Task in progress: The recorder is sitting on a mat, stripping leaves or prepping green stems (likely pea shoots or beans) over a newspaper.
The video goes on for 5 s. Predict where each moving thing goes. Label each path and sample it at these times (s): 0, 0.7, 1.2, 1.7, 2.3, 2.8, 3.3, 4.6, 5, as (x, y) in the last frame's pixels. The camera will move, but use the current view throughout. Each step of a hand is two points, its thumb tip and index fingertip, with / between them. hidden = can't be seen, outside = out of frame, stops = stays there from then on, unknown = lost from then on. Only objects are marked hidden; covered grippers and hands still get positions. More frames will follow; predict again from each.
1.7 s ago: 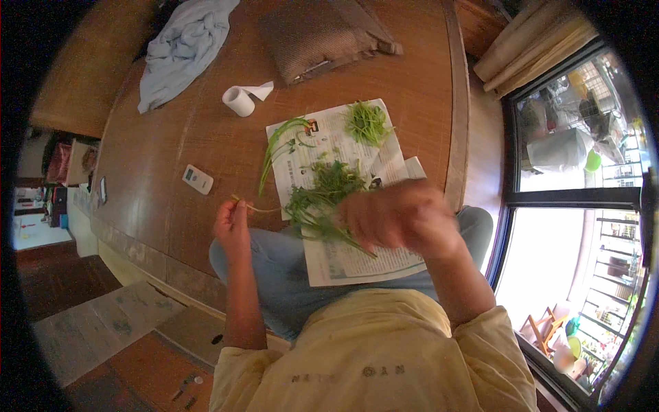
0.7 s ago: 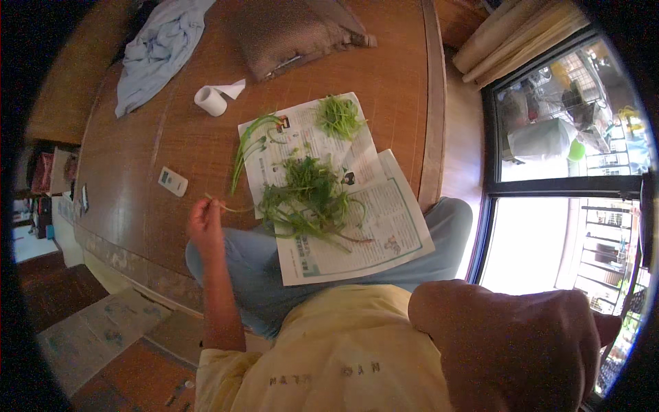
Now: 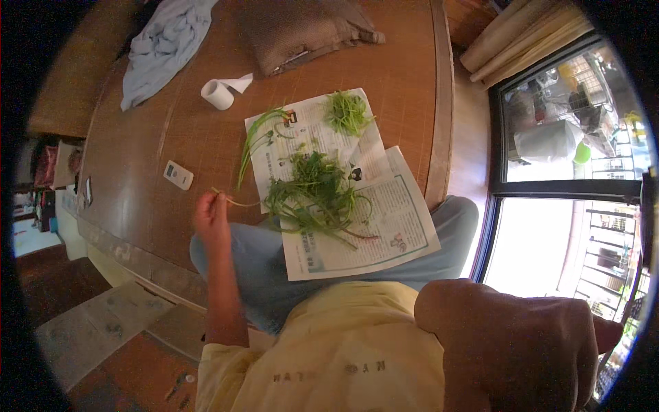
thin green stem: (239, 204) (302, 206) (314, 210) (314, 209) (285, 211) (280, 206) (305, 180) (351, 131) hidden
left hand: (221, 194)/(221, 193) (290, 215)/(286, 210) (305, 219)/(302, 212) (308, 220)/(304, 214) (263, 193)/(263, 190) (249, 188)/(249, 187) (271, 184)/(279, 182) (265, 203)/(271, 197) (239, 177)/(234, 171)
right hand: (621, 328)/(554, 404) (326, 200)/(323, 195) (331, 211)/(331, 209) (330, 211)/(333, 210) (340, 208)/(338, 208) (333, 193)/(332, 186) (325, 185)/(323, 180) (354, 125)/(351, 126) (351, 163)/(346, 167)

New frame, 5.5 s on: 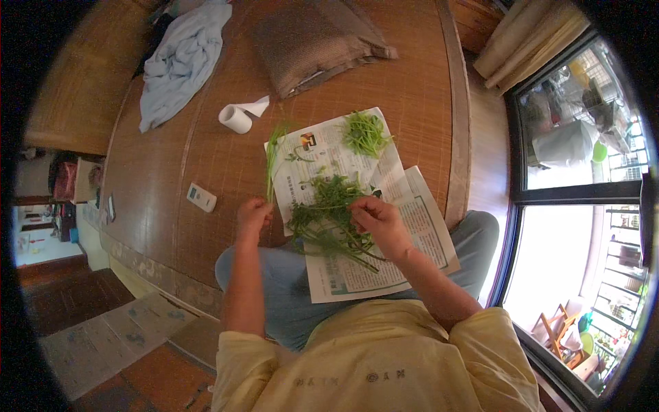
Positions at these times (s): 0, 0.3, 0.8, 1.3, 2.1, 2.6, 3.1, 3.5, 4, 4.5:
bunch of long green stalks: (271, 165) (297, 172) (322, 181) (315, 196) (344, 179) (340, 180) (346, 187) (354, 185) (352, 193) (331, 192)
left hand: (270, 204)/(267, 206) (307, 223)/(310, 220) (328, 233)/(328, 231) (319, 227)/(320, 227) (340, 240)/(333, 237) (330, 244)/(330, 238) (339, 246)/(335, 243) (343, 249)/(339, 247) (329, 232)/(336, 230) (323, 226)/(326, 221)
right hand: (356, 211)/(351, 211) (330, 223)/(329, 217) (340, 229)/(343, 226) (341, 261)/(333, 254) (348, 223)/(346, 216) (334, 249)/(333, 241) (359, 204)/(360, 199) (356, 209)/(354, 201) (349, 232)/(345, 222) (345, 240)/(341, 230)

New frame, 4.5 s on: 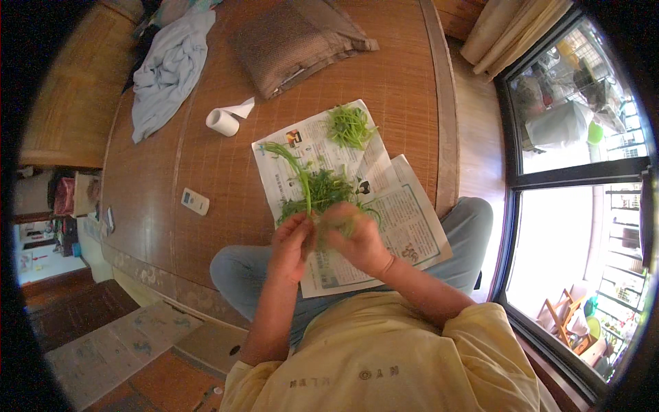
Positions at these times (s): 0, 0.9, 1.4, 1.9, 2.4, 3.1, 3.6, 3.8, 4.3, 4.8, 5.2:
bunch of long green stalks: (306, 185) (328, 184) (326, 187) (314, 199) (333, 189) (336, 190) (350, 190) (367, 179) (344, 184) (342, 189) (320, 226)
left hand: (308, 221)/(311, 216) (333, 240)/(325, 231) (322, 224)/(325, 226) (310, 221)/(315, 220) (325, 226)/(318, 225) (324, 227)/(327, 228) (318, 218)/(323, 220) (310, 216)/(322, 218) (321, 225)/(333, 231) (322, 218)/(329, 225) (314, 216)/(323, 217)
right hand: (329, 233)/(323, 223) (332, 204)/(332, 198) (328, 211)/(331, 212) (323, 235)/(317, 229) (339, 198)/(339, 194) (333, 210)/(333, 204) (352, 187)/(349, 185) (361, 178)/(358, 177) (335, 195)/(331, 190) (333, 203)/(331, 193) (328, 224)/(323, 213)

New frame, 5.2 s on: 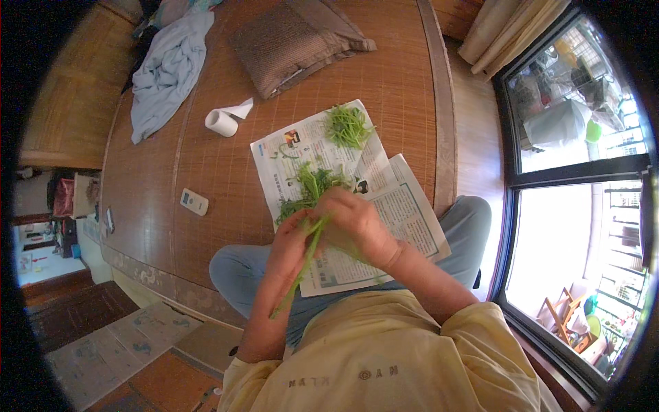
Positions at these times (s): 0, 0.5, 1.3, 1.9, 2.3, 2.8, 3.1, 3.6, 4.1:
bunch of long green stalks: (319, 225) (360, 180) (346, 181) (313, 229) (361, 178) (343, 197) (323, 199) (325, 200) (301, 199)
left hand: (313, 214)/(322, 215) (309, 207)/(309, 209) (329, 221)/(323, 221) (319, 220)/(320, 218) (296, 224)/(293, 222) (300, 235)/(289, 216) (327, 223)/(324, 209) (329, 219)/(332, 207) (305, 207)/(311, 203)
right hand: (327, 222)/(322, 211) (343, 190)/(343, 182) (333, 189)/(333, 184) (329, 226)/(320, 211) (345, 192)/(346, 182) (337, 220)/(332, 211) (320, 234)/(313, 223) (321, 235)/(321, 223) (326, 220)/(322, 223)

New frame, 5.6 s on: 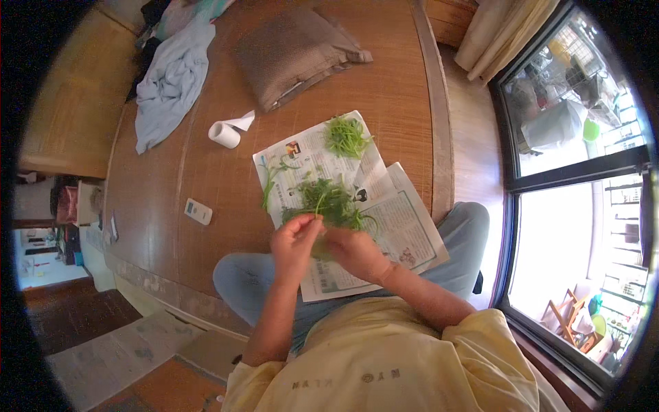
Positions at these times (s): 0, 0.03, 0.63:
right hand: (328, 246)/(329, 239) (330, 243)/(330, 237) (343, 220)/(338, 217)

